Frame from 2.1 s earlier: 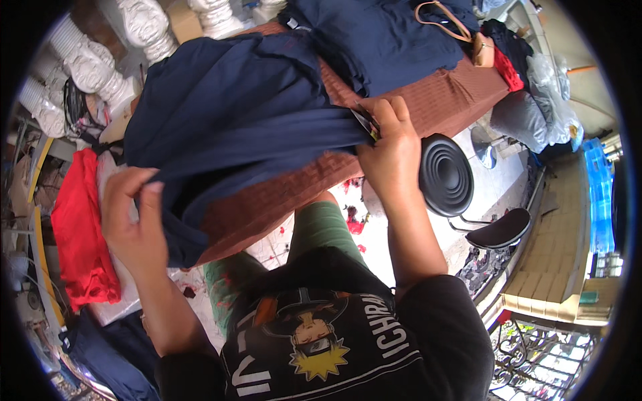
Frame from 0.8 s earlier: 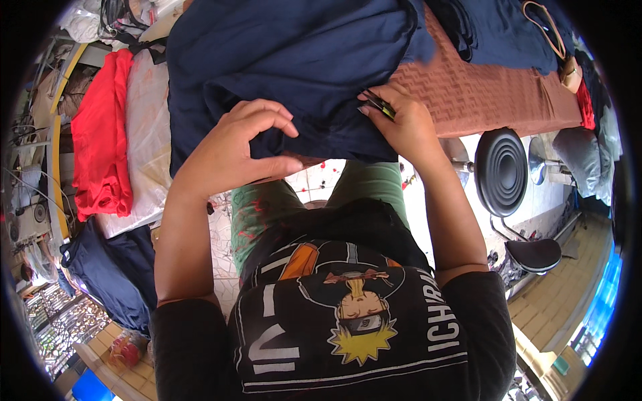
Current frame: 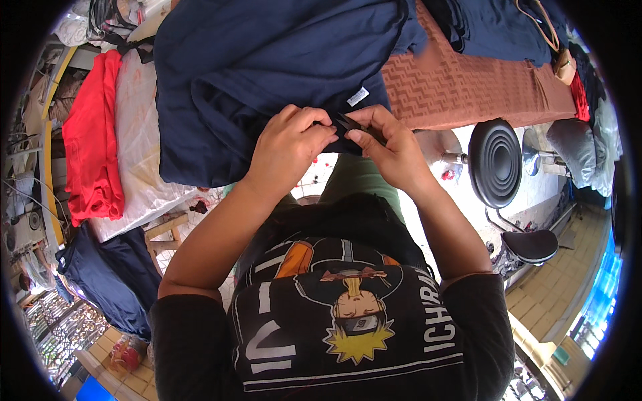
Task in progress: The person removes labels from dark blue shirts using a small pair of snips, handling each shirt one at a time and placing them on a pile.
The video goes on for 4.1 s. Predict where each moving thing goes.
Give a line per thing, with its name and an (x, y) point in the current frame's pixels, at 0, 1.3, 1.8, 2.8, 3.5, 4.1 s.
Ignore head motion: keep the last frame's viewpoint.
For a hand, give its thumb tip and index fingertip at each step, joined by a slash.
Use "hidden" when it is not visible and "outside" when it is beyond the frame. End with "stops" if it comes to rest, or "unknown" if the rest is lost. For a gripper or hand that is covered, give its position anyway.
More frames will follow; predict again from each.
small thread snips: (357, 127) (351, 121) (344, 122) (359, 122) (365, 129) (358, 132)
left hand: (329, 137)/(327, 129) (319, 121)/(316, 111) (315, 107)/(310, 106) (325, 135)/(325, 126) (330, 142)/(329, 128) (330, 137)/(327, 137)

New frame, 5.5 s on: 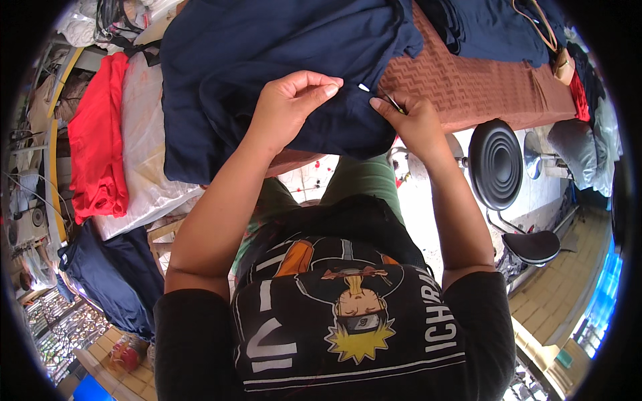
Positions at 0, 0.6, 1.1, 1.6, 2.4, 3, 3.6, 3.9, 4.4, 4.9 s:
dark blue garment with red label: (279, 70) (279, 70) (278, 68) (279, 68) (278, 67) (288, 70) (242, 89) (232, 15) (248, 31) (188, 51)
small thread snips: (394, 104) (368, 104) (381, 98) (384, 101) (371, 104) (443, 71) (353, 91) (535, 30) (435, 60) (446, 38)
left hand: (331, 89)/(335, 85) (338, 97)/(342, 97) (351, 106)/(354, 93) (352, 105)/(351, 94) (346, 91)/(339, 90) (189, 223)/(187, 209) (221, 98)/(196, 73) (126, 71)/(130, 51) (172, 88)/(174, 65) (160, 127)/(149, 106)
right hand: (374, 103)/(379, 108) (362, 111)/(362, 95) (373, 103)/(376, 89) (376, 104)/(378, 94) (368, 111)/(368, 99) (425, 74)/(431, 57) (341, 95)/(350, 78) (499, 16)/(505, 10) (401, 66)/(404, 40) (406, 27)/(402, 12)

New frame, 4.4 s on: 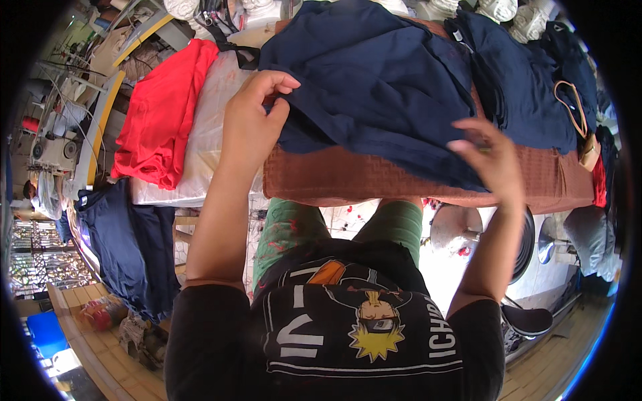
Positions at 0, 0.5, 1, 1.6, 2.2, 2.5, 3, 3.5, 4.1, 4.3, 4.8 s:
dark blue garment with red label: (371, 90) (369, 105) (368, 130) (382, 128) (384, 131) (384, 134) (385, 134) (383, 135) (375, 141) (378, 138) (372, 126)
small thread snips: (483, 146) (496, 134) (491, 146) (415, 178) (405, 163) (406, 162) (396, 171) (394, 163) (428, 158) (411, 183) (453, 133)
left hand: (280, 100)/(290, 83) (255, 127)/(256, 105) (331, 181)/(339, 173) (361, 176)/(360, 170) (375, 185)/(371, 174) (372, 178)/(371, 172) (369, 164)/(373, 164) (365, 188)/(365, 188) (341, 200)/(344, 180) (333, 184)/(333, 168) (293, 137)/(294, 130)
right hand: (457, 146)/(464, 124) (470, 118)/(471, 106) (467, 134)/(467, 123) (403, 180)/(409, 168) (398, 168)/(402, 155) (399, 169)/(403, 157) (395, 177)/(397, 164) (394, 166)/(394, 157) (413, 166)/(423, 149) (399, 182)/(404, 158) (429, 127)/(434, 129)

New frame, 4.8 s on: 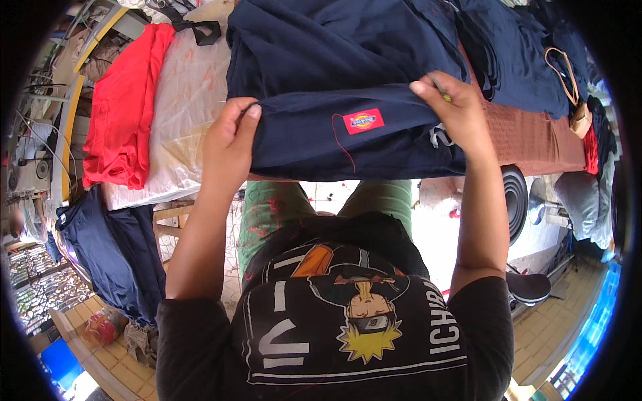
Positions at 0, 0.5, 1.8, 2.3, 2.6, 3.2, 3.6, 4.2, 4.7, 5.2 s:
dark blue garment with red label: (349, 85) (349, 85) (343, 80) (346, 77) (344, 65) (344, 68) (345, 64) (367, 66) (253, 42) (264, 42)
small thread snips: (441, 92) (362, 108) (347, 122) (378, 108) (376, 105) (348, 130) (370, 130) (343, 129) (362, 75) (380, 22)
left hand: (259, 111)/(259, 103) (326, 129)/(321, 112) (324, 125)/(324, 129) (110, 147)/(132, 143) (289, 119)/(283, 92) (284, 114)/(275, 106) (166, 126)/(155, 110) (290, 141)/(287, 112) (35, 133)/(40, 121) (257, 88)/(234, 60)
right hand: (414, 87)/(419, 89) (354, 118)/(358, 98) (344, 127)/(343, 116) (363, 104)/(359, 95) (363, 99)/(359, 90) (331, 134)/(335, 124) (351, 130)/(351, 126) (334, 136)/(337, 129) outside (363, 22)/(360, 21)

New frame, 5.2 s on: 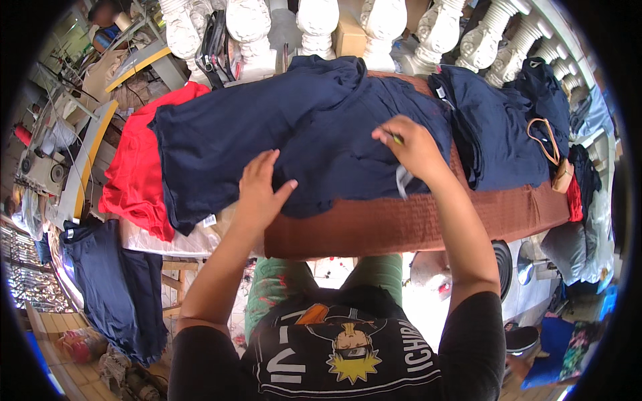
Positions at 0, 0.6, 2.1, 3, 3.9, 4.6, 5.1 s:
dark blue garment with red label: (301, 140) (302, 155) (308, 193) (305, 198) (310, 195) (315, 201) (315, 201)
small thread snips: (394, 137) (421, 153) (382, 218) (384, 225) (382, 226) (421, 210) (411, 222)
left hand: (290, 180)/(274, 151) (270, 226)/(280, 217) (365, 222)/(366, 211) (362, 217)/(357, 216) (364, 220)/(359, 217) (341, 242)/(335, 238) (337, 297)/(335, 290)
right hand: (382, 136)/(379, 135) (405, 149)/(405, 138) (366, 222)/(366, 219) (379, 230)/(381, 220) (381, 231)/(384, 222) (413, 216)/(417, 205) (404, 228)/(407, 216)

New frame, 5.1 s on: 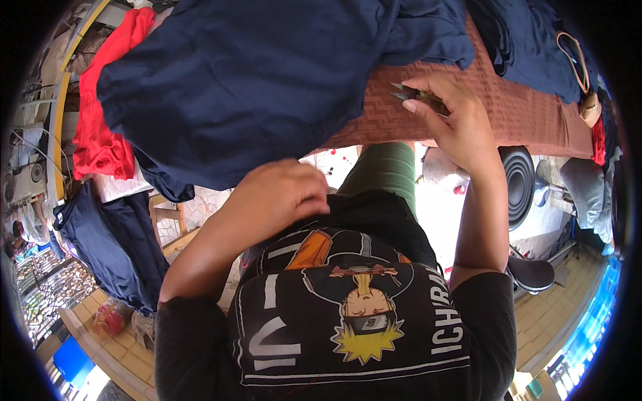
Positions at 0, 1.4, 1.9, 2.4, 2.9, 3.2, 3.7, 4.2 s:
small thread snips: (419, 96) (400, 95) (385, 110) (378, 125) (359, 119) (383, 104) (350, 106) (377, 97)
left hand: (321, 206)/(318, 197) (328, 93)/(323, 103) (329, 97)/(330, 103) (333, 132)/(335, 127) (334, 128)/(335, 120) (312, 95)/(319, 92) (306, 91)/(316, 90) (312, 129)/(317, 141)
right hand: (409, 104)/(413, 88) (375, 98)/(380, 81) (374, 117)/(376, 98) (374, 131)/(374, 116) (366, 127)/(363, 112) (372, 111)/(373, 94) (346, 112)/(344, 93) (366, 102)/(370, 81)

